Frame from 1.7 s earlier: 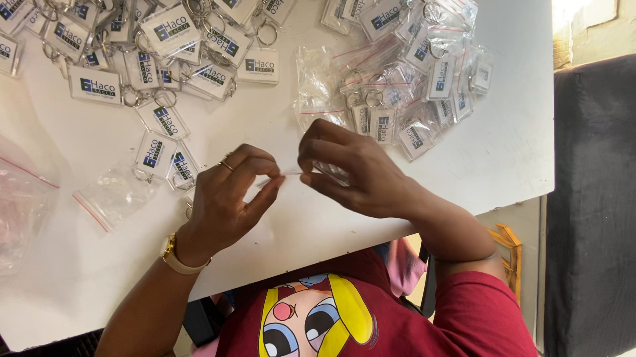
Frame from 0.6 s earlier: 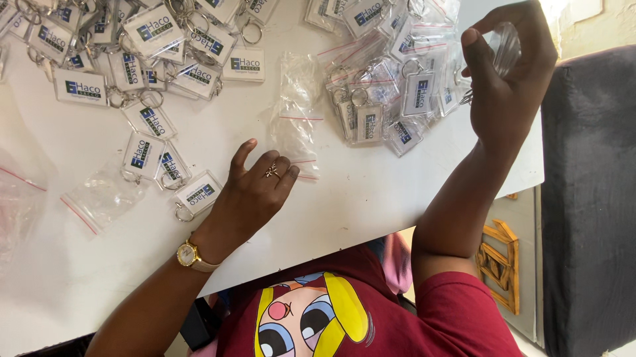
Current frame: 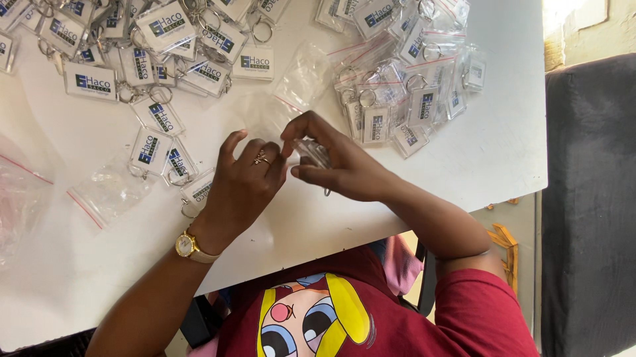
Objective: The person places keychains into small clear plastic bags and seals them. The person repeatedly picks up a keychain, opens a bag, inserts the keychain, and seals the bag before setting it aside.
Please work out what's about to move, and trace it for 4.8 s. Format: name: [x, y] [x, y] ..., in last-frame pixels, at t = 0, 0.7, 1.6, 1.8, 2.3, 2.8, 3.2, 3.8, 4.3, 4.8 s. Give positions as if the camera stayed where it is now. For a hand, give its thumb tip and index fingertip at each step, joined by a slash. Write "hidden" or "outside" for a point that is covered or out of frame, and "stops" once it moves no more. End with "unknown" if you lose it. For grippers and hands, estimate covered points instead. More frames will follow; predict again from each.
small clear zip bag with red seal: [281, 151] [243, 148] [271, 140] [267, 133] [276, 135] [273, 138] [270, 126] [251, 122] [248, 121] [245, 119]
clear acrylic Haco keychain: hidden hidden hidden hidden hidden hidden hidden [282, 189] [285, 172] [311, 152]
small clear zip bag with red seal: [256, 121] [224, 120] stops
bunch of clear acrylic Haco keychains: [314, 156] [330, 145] [316, 158] [317, 155] [318, 154] [317, 157] [318, 154] [315, 169] [318, 162] [327, 141]
left hand: [285, 160]/[279, 158] [247, 143]/[245, 140] [271, 165]/[275, 159] [269, 165]/[277, 162] [289, 168]/[287, 154] [268, 159]/[274, 167] [268, 153]/[269, 153] [249, 143]/[250, 148] [251, 140]/[250, 148] [247, 137]/[246, 144]
right hand: [292, 172]/[286, 139] [303, 139]/[297, 133] [283, 163]/[281, 160] [288, 159]/[286, 160] [288, 154]/[298, 157] [283, 164]/[294, 166] [289, 158]/[297, 156] [292, 193]/[293, 183] [294, 185]/[297, 167] [300, 179]/[293, 145]

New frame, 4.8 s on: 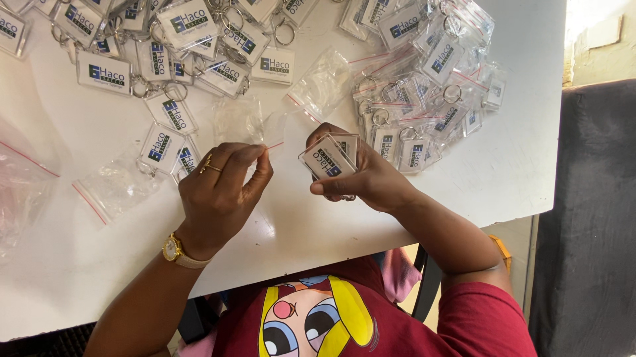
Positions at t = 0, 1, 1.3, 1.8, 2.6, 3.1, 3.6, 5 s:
small clear zip bag with red seal: [263, 127] [279, 138] [272, 130] [260, 137] [273, 166] [298, 173] [296, 172] [304, 177]
clear acrylic Haco keychain: [326, 162] [305, 180] [309, 164] [298, 165] [273, 168] [298, 174] [296, 172] [304, 175]
bunch of clear acrylic Haco keychains: [343, 152] [340, 162] [347, 155] [337, 175] [351, 157] [348, 180] [353, 175] [347, 193]
left hand: [262, 143]/[261, 151] [279, 163]/[273, 165] [278, 161]/[275, 160] [280, 162]/[272, 165] [270, 171]/[266, 182] [286, 188]/[289, 175] [280, 176]/[280, 177] [291, 181]/[292, 186]
right hand: [313, 189]/[307, 154] [313, 181]/[309, 171] [315, 167]/[321, 158] [298, 173]/[312, 167] [319, 165]/[318, 156] [311, 171]/[310, 170] [310, 170]/[311, 167] [311, 185]/[309, 182]

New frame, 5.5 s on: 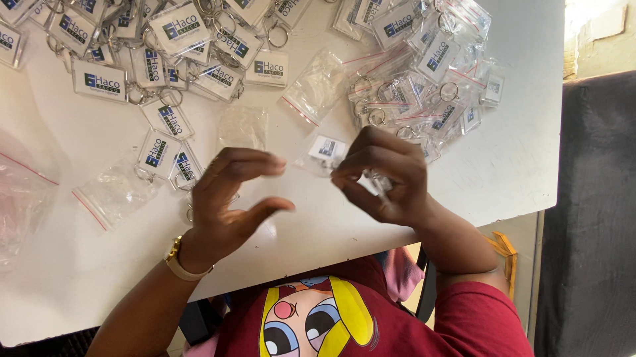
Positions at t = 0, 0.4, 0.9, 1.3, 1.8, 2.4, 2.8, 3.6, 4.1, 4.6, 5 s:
small clear zip bag with red seal: [323, 156] [302, 174] [505, 151] [497, 127] [479, 140] stops
clear acrylic Haco keychain: [327, 150] [296, 169] [500, 142] [497, 127] [481, 143] stops
small clear zip bag with red seal: [316, 86] [316, 86] [316, 86] [316, 86] [316, 86] [262, 135] [265, 154] [275, 126] [256, 122] [263, 127] [254, 126]
clear acrylic Haco keychain: hidden hidden hidden hidden hidden [296, 198] [310, 179] [320, 162] [286, 186] [303, 169] [297, 153]
bunch of clear acrylic Haco keychains: [377, 183] [368, 194] [582, 200] [547, 125] [540, 120] [301, 198] [315, 179] [323, 162] [317, 179] [329, 160] [324, 154]
left hand: [292, 195]/[280, 173] [289, 198]/[285, 202] [285, 156]/[290, 153] [300, 132]/[313, 117] [307, 117]/[313, 107] [276, 158]/[261, 161] [287, 164]/[282, 180] [270, 151]/[271, 157] [261, 142]/[261, 148] [269, 151]/[268, 157] [272, 151]/[271, 155]
right hand: [332, 178]/[336, 175] [324, 195]/[331, 192] [541, 170]/[531, 175] [520, 116]/[516, 114] [501, 108]/[535, 90] [286, 189]/[282, 184] [285, 174]/[295, 166] [299, 171]/[299, 152] [291, 195]/[300, 194] [299, 164]/[304, 170] [294, 153]/[301, 158]

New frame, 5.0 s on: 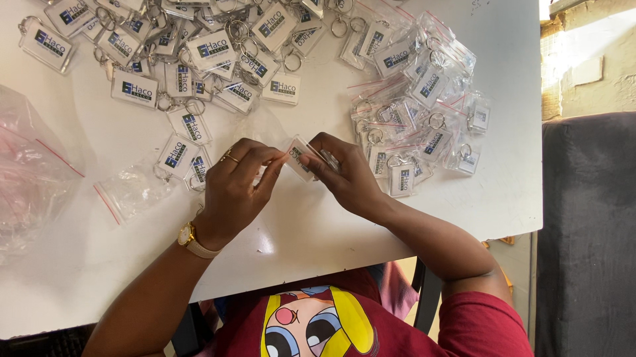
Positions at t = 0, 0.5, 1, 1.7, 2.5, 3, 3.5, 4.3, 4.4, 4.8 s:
small clear zip bag with red seal: [266, 133] [269, 131] [273, 134] [279, 159] [289, 161] [290, 160] [284, 158] [292, 166] [292, 167] [296, 173]
clear acrylic Haco keychain: [303, 159] [300, 165] [302, 164] [280, 168] [291, 168] [290, 162] [284, 159] [290, 170] [290, 171] [294, 175]
bunch of clear acrylic Haco keychains: [327, 161] [325, 169] [329, 168] [326, 165] [331, 166] [331, 165] [337, 169] [338, 160] [337, 161] [333, 169]
left hand: [282, 154]/[280, 157] [281, 152]/[278, 154] [289, 162]/[288, 162] [274, 154]/[269, 157] [286, 167]/[284, 170] [290, 173]/[288, 178] [281, 162]/[276, 162] [283, 166]/[286, 168] [281, 166]/[284, 169] [292, 171]/[294, 175]
right hand: [300, 158]/[306, 164] [293, 170]/[301, 167] [295, 166]/[304, 162] [295, 174]/[298, 147] [298, 166]/[304, 161] [299, 163]/[305, 150] [302, 157]/[297, 147] [304, 159]/[304, 157] [302, 161]/[304, 159] [295, 171]/[300, 167]

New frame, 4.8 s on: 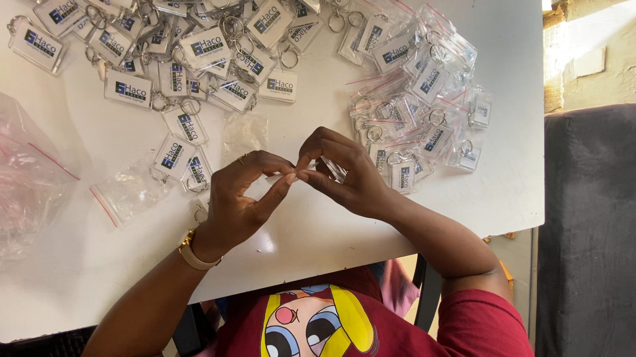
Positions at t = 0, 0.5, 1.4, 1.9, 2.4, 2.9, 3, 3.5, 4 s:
small clear zip bag with red seal: [295, 174] [295, 173] [518, 59] [473, 74] stops
clear acrylic Haco keychain: [293, 176] [293, 174] [509, 65] [474, 75] stops
small clear zip bag with red seal: [245, 136] [245, 136] [245, 136] [245, 136] [245, 136] [245, 136] [245, 147] [279, 161] [278, 149]
bunch of clear acrylic Haco keychains: [333, 170] [334, 167] [576, 90] [472, 116] [385, 138] hidden hidden hidden [333, 178]
left hand: [290, 173]/[293, 176] [286, 169]/[287, 174] [277, 156]/[271, 148] [238, 143]/[226, 125] [242, 195]/[221, 171] [186, 157]/[172, 127] [187, 165]/[168, 127] [280, 213]/[289, 162] [273, 163]/[270, 160]
right hand: [294, 173]/[298, 169] [299, 172]/[303, 168] [554, 48]/[553, 70] [547, 35]/[521, 56] [355, 130]/[355, 132] [295, 188]/[283, 165] [292, 193]/[270, 168] [299, 173]/[300, 158] [316, 161]/[298, 146]

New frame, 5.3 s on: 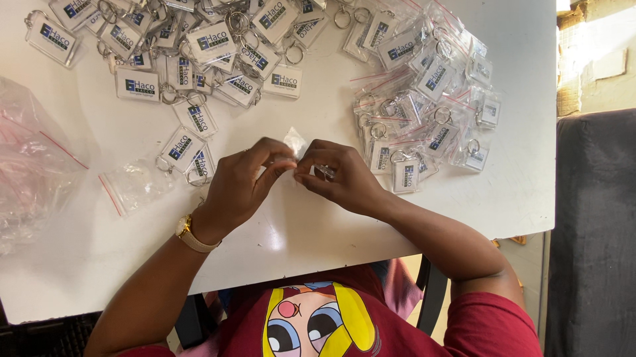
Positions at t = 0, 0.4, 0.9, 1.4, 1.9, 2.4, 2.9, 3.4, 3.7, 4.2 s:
small clear zip bag with red seal: [293, 147] [287, 151] [296, 143] [260, 124] [293, 139] [270, 143] [255, 131] [269, 123] [264, 118] [285, 151]
clear acrylic Haco keychain: [324, 173] [332, 166] [336, 167] [313, 168] [310, 166] [312, 158] [292, 177] [298, 160] [293, 166] [291, 159]
bunch of clear acrylic Haco keychains: [327, 174] [335, 167] [339, 168] [319, 168] [319, 167] [319, 157] [324, 183] [322, 174] [313, 174] [322, 162]
left hand: [291, 161]/[292, 155] [295, 162]/[292, 164] [289, 161]/[294, 160] [263, 141]/[261, 145] [279, 155]/[270, 151] [277, 145]/[266, 142] [269, 145]/[269, 156] [276, 146]/[275, 151] [277, 144]/[272, 148] [289, 158]/[284, 160]
right hand: [296, 178]/[297, 177] [299, 170]/[306, 168] [301, 167]/[306, 168] [313, 188]/[296, 151] [303, 171]/[296, 169] [313, 176]/[301, 149] [303, 177]/[303, 181] [306, 158]/[300, 160] [296, 182]/[290, 169] [303, 179]/[306, 152]

